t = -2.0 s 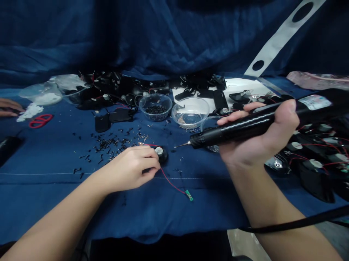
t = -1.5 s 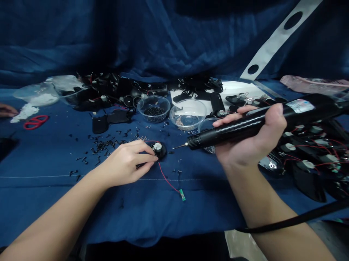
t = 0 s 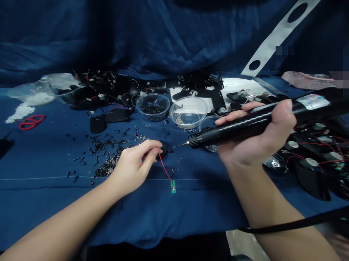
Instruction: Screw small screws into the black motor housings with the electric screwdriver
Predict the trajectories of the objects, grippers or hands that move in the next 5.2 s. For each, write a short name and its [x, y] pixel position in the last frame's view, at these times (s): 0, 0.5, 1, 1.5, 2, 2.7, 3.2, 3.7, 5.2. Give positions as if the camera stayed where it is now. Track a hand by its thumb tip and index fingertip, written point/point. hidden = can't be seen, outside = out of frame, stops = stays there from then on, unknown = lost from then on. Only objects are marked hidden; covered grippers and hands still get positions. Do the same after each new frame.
black electric screwdriver: [260, 120] [258, 121] [254, 122] [251, 122] [246, 124] [234, 115] [234, 126] [221, 133] [163, 108]
left hand: [156, 149]/[161, 147] [161, 157]/[161, 158] [156, 156]/[161, 157] [156, 154]/[158, 155] [159, 156]/[157, 157] [158, 154]/[158, 155] [157, 155]/[159, 155] [160, 155]/[162, 156] [159, 154]/[159, 157]
right hand: [297, 97]/[248, 108] [292, 98]/[247, 109] [287, 98]/[245, 111] [288, 100]/[240, 110] [278, 101]/[235, 111] [266, 89]/[231, 104] [255, 105]/[225, 114] [229, 113]/[209, 123] [145, 129]/[140, 124]

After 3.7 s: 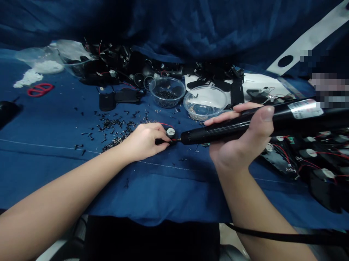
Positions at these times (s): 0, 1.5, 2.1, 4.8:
black electric screwdriver: [251, 123] [195, 82] [195, 76] [222, 128]
black plastic housing plate: [107, 102] [107, 102] [107, 102] [97, 93]
left hand: [168, 142]/[170, 143] [168, 140]/[167, 143] [167, 140]/[167, 143] [107, 97]/[106, 95]
right hand: [272, 100]/[237, 111] [171, 104]/[161, 100] [172, 100]/[166, 100] [215, 120]/[207, 114]

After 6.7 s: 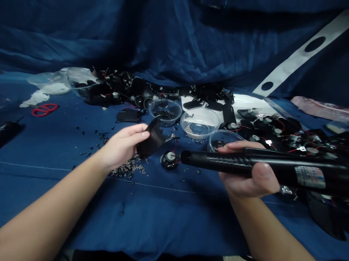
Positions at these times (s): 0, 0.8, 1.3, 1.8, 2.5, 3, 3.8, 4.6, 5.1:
black electric screwdriver: [256, 165] [255, 166] [273, 163] [269, 162] [263, 162] [265, 162] hidden [250, 149] [252, 152]
black plastic housing plate: [152, 141] [148, 158] [152, 154] [158, 167] [162, 169] [163, 170] [162, 169] [158, 170] [158, 170]
left hand: [152, 134]/[157, 135] [149, 152]/[162, 149] [159, 167]/[163, 139] [160, 177]/[170, 161] [164, 182]/[169, 168] [169, 183]/[170, 168] [166, 179]/[172, 167] [132, 156]/[135, 159] [135, 157]/[138, 161]
right hand: [260, 160]/[231, 145] [264, 164]/[229, 146] [315, 163]/[254, 145] unknown

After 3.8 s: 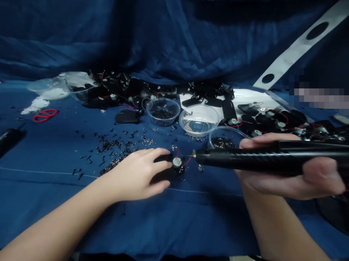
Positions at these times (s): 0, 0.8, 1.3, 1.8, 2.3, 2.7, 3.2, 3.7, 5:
black electric screwdriver: hidden [250, 146] [253, 149] [259, 152] [267, 156] [275, 159] [275, 160] [268, 156] [293, 146]
small screw: hidden hidden hidden [147, 147] [166, 165] [169, 164] [169, 164] [167, 159] [179, 143]
left hand: [166, 179]/[172, 167] [131, 157]/[135, 160] [134, 159]/[138, 162] [145, 149]/[144, 152] [164, 167]/[163, 165] [166, 166]/[165, 164] [167, 165]/[166, 164] [162, 160]/[161, 162] [167, 155]/[174, 155]

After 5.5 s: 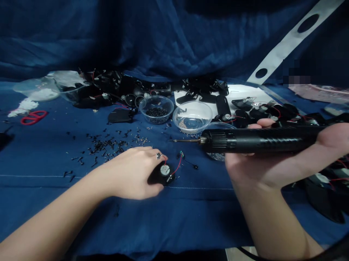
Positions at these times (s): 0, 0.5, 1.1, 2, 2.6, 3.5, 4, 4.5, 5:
black electric screwdriver: [286, 140] [282, 141] [277, 141] [255, 150] [246, 152] [186, 108] [162, 103] [166, 100] [174, 103]
round motor with red wires: [165, 172] [160, 164] [156, 162] [163, 165] [161, 164] [163, 168] stops
black plastic housing plate: [155, 175] [153, 170] [150, 166] [148, 167] [145, 169] [151, 167] hidden hidden [152, 167]
small screw: [175, 141] [173, 142] [169, 145] hidden hidden hidden hidden hidden hidden
left hand: [159, 182]/[167, 165] [155, 173]/[159, 159] [152, 170]/[162, 146] [154, 176]/[157, 153] [153, 165]/[152, 171] [157, 163]/[158, 165] [164, 176]/[162, 160] [164, 177]/[163, 159] [161, 177]/[155, 162]

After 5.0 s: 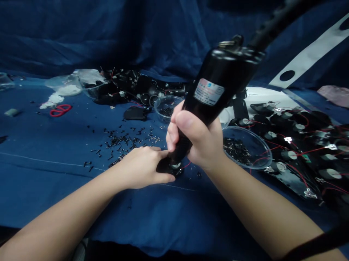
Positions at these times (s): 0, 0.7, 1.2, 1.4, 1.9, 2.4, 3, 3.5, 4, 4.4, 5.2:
black electric screwdriver: [203, 105] [194, 111] [257, 140] [292, 156] [225, 199] [223, 206] [246, 209] [296, 170] [284, 166] [284, 168] [277, 167]
round motor with red wires: [177, 167] [177, 167] [173, 169] [175, 170] [148, 133] [177, 139] [189, 147] stops
black plastic housing plate: [164, 166] [164, 166] [162, 169] [166, 174] [151, 135] [170, 157] [184, 164] stops
left hand: [173, 177]/[167, 161] [173, 177]/[168, 164] [168, 180]/[169, 161] [171, 180]/[172, 158] [165, 144]/[160, 139] [175, 159]/[173, 136] [155, 134]/[156, 131] [150, 136]/[150, 132] [139, 122]/[143, 106] [158, 106]/[155, 101] unknown
right hand: [168, 112]/[173, 121] [171, 142]/[159, 132] unknown

